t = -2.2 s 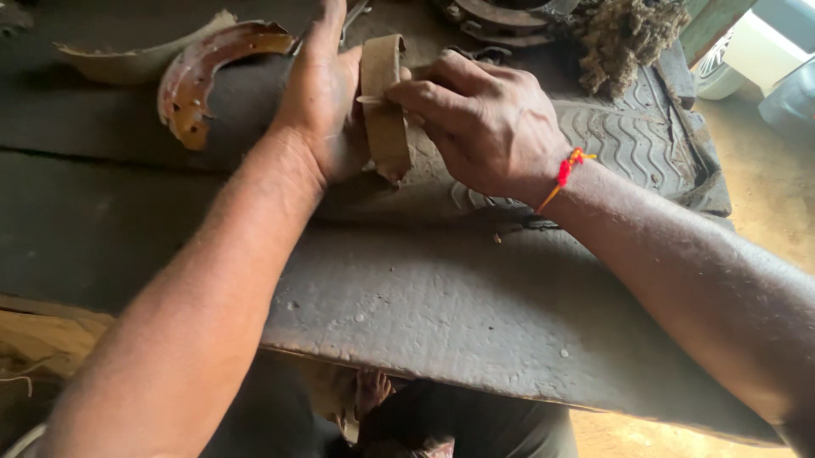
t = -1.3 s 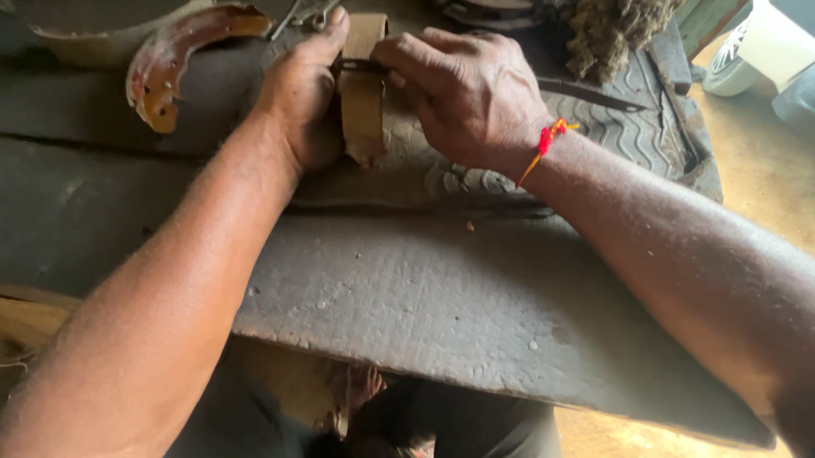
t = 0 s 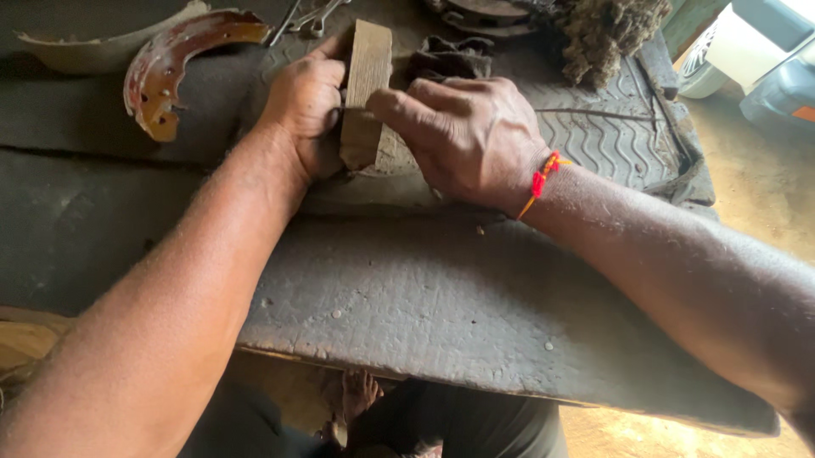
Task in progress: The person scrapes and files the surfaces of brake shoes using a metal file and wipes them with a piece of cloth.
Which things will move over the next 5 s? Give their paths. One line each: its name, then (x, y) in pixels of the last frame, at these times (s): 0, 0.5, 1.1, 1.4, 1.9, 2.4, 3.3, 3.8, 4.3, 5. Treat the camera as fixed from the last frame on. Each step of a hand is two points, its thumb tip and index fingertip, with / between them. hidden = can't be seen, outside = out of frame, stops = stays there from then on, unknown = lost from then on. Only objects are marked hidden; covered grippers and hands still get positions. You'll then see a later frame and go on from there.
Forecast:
curved rusty brake shoe with tan lining: (365, 92) (387, 131) (376, 112) (379, 102) (377, 98) (378, 130) (372, 137) (382, 130) (388, 155) (378, 168)
long flat metal file blade: (537, 111) (585, 104) (550, 116) (553, 124) (546, 128) (578, 122) (543, 128) (598, 98) (583, 81) (577, 131)
left hand: (358, 75)/(384, 18) (384, 113)/(378, 61) (367, 98)/(363, 60) (368, 95)/(359, 55) (368, 94)/(356, 54) (371, 123)/(377, 86) (365, 107)/(369, 90) (383, 115)/(376, 56) (390, 145)/(415, 106) (390, 145)/(413, 109)
right hand: (408, 121)/(381, 98) (450, 68)/(447, 40) (416, 102)/(402, 78) (423, 120)/(401, 99) (414, 128)/(399, 109) (442, 81)/(437, 63) (415, 146)/(378, 122) (466, 61)/(455, 29) (459, 74)/(440, 49) (439, 117)/(432, 93)

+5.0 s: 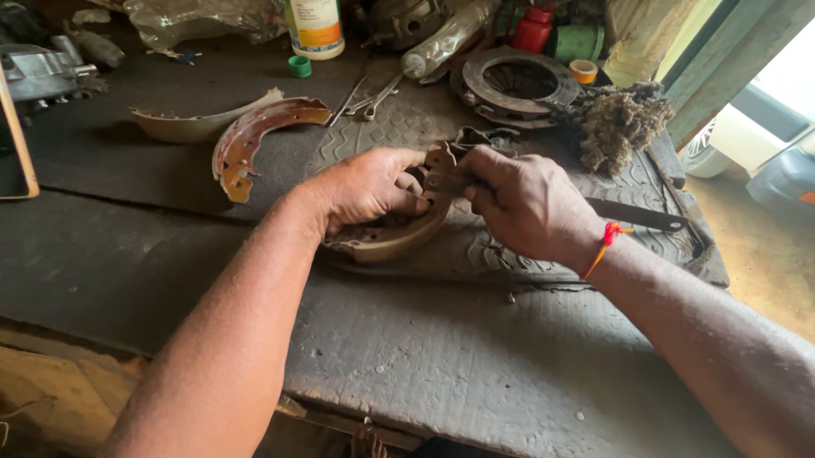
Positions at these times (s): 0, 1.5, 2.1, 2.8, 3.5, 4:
curved rusty brake shoe with tan lining: (415, 229) (430, 215) (433, 196) (436, 192) (420, 192) (430, 169)
long flat metal file blade: (596, 207) (617, 178) (601, 176) (601, 170) (577, 177) (580, 181)
left hand: (427, 210)/(448, 179) (432, 253)/(443, 180) (429, 232)/(409, 182) (435, 231)/(427, 188) (404, 225)/(393, 189) (410, 216)/(392, 186)
right hand: (473, 189)/(467, 170) (504, 146)/(499, 126) (479, 172)/(476, 156) (480, 164)/(476, 151) (456, 181)/(441, 166) (464, 181)/(454, 168)

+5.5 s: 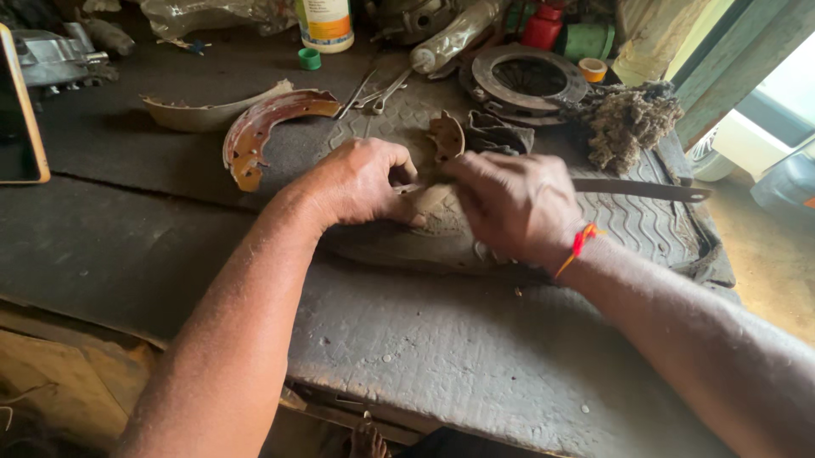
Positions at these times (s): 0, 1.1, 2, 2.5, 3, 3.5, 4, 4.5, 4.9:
curved rusty brake shoe with tan lining: (442, 172) (445, 172) (454, 168) (446, 156) (403, 184) (400, 188) (412, 187) (409, 193) (413, 180)
long flat metal file blade: (581, 184) (599, 181) (613, 185) (625, 186) (580, 180) (603, 186) (607, 189) (555, 199) (560, 187)
left hand: (415, 226)/(410, 185) (405, 226)/(408, 182) (414, 227)/(408, 187) (435, 184)/(426, 184) (398, 133)/(411, 172) (424, 180)/(402, 166) (407, 256)/(416, 163) (400, 246)/(396, 135) (389, 236)/(393, 133)
right hand: (459, 187)/(452, 168) (481, 157)/(482, 146) (486, 160)/(481, 152) (506, 135)/(506, 117) (459, 190)/(446, 169) (503, 153)/(495, 119) (498, 145)/(495, 125) (447, 183)/(422, 158) (434, 211)/(408, 193)

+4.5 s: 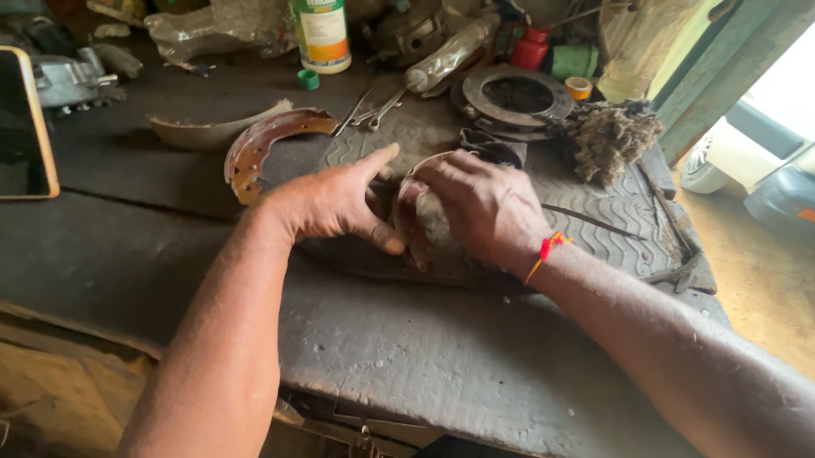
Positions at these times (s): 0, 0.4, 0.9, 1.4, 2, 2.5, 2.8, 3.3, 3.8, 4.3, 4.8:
long flat metal file blade: (548, 207) (551, 196) (531, 193) (526, 192) (582, 202) (573, 225) (606, 218) (588, 212) (602, 256) (604, 250) (628, 234)
left hand: (399, 254)/(396, 148) (389, 244)/(393, 147) (410, 177)/(404, 171) (417, 182)/(403, 178) (411, 177)/(407, 177) (409, 171)/(405, 170) (406, 173)/(403, 171) (411, 175)/(409, 172) (408, 173)/(408, 172) (407, 175)/(406, 172) (413, 176)/(416, 166)
right hand: (444, 193)/(419, 170) (431, 220)/(406, 203) (425, 222)/(405, 213) (420, 230)/(397, 215) (455, 197)/(432, 175) (439, 213)/(416, 209) (480, 193)/(454, 165) (470, 173)/(462, 163) (443, 218)/(425, 198) (451, 217)/(422, 201) (478, 192)/(469, 155)

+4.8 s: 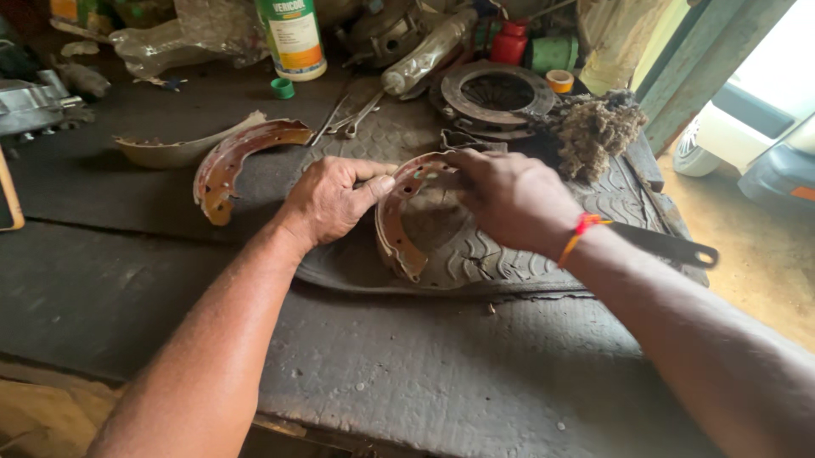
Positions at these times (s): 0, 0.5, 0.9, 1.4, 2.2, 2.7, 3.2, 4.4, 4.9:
curved rusty brake shoe with tan lining: (391, 204) (392, 201) (395, 204) (391, 202) (388, 202) (392, 204) (389, 209) (389, 199) (375, 191)
long flat metal file blade: (615, 232) (618, 230) (572, 238) (595, 197) (559, 211) (593, 207) (548, 219) (410, 153) (420, 152)
left hand: (393, 183)/(396, 172) (390, 186)/(396, 171) (386, 183)/(396, 170) (390, 183)/(396, 170) (385, 181)/(400, 170) (389, 194)/(396, 172) (392, 194)/(395, 181) (385, 191)/(386, 180) (390, 215)/(376, 192)
right hand: (459, 195)/(449, 158) (472, 170)/(464, 163) (420, 231)/(398, 215) (446, 267)/(419, 246) (426, 227)/(399, 213) (485, 150)/(472, 126) (438, 175)/(424, 152) (437, 180)/(427, 155) (443, 177)/(436, 150)

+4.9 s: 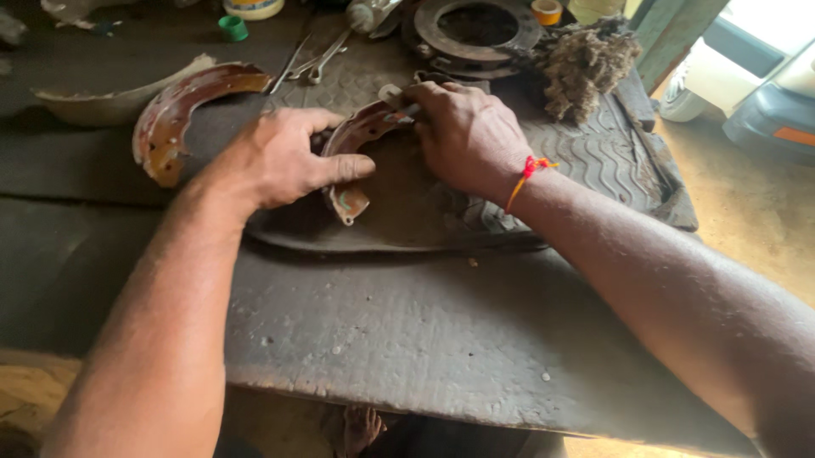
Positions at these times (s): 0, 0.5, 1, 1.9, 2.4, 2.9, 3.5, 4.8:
curved rusty brake shoe with tan lining: (346, 142) (348, 150) (338, 129) (372, 152) (357, 141) (338, 137) (359, 122) (363, 123)
long flat metal file blade: (395, 97) (389, 96) (411, 102) (405, 86) (418, 80) (376, 88) (406, 76) (420, 75)
left hand: (363, 168)/(348, 145) (347, 130)/(342, 124) (330, 110)/(322, 102) (384, 134)/(401, 112) (366, 113)/(390, 101) (359, 112)/(380, 107) (386, 152)/(386, 131) (385, 154)/(389, 132)
right hand: (421, 125)/(412, 94) (418, 127)/(412, 89) (418, 126)/(409, 84) (426, 112)/(413, 71) (446, 120)/(431, 69) (416, 117)/(383, 68) (429, 95)/(387, 60) (435, 105)/(420, 67)

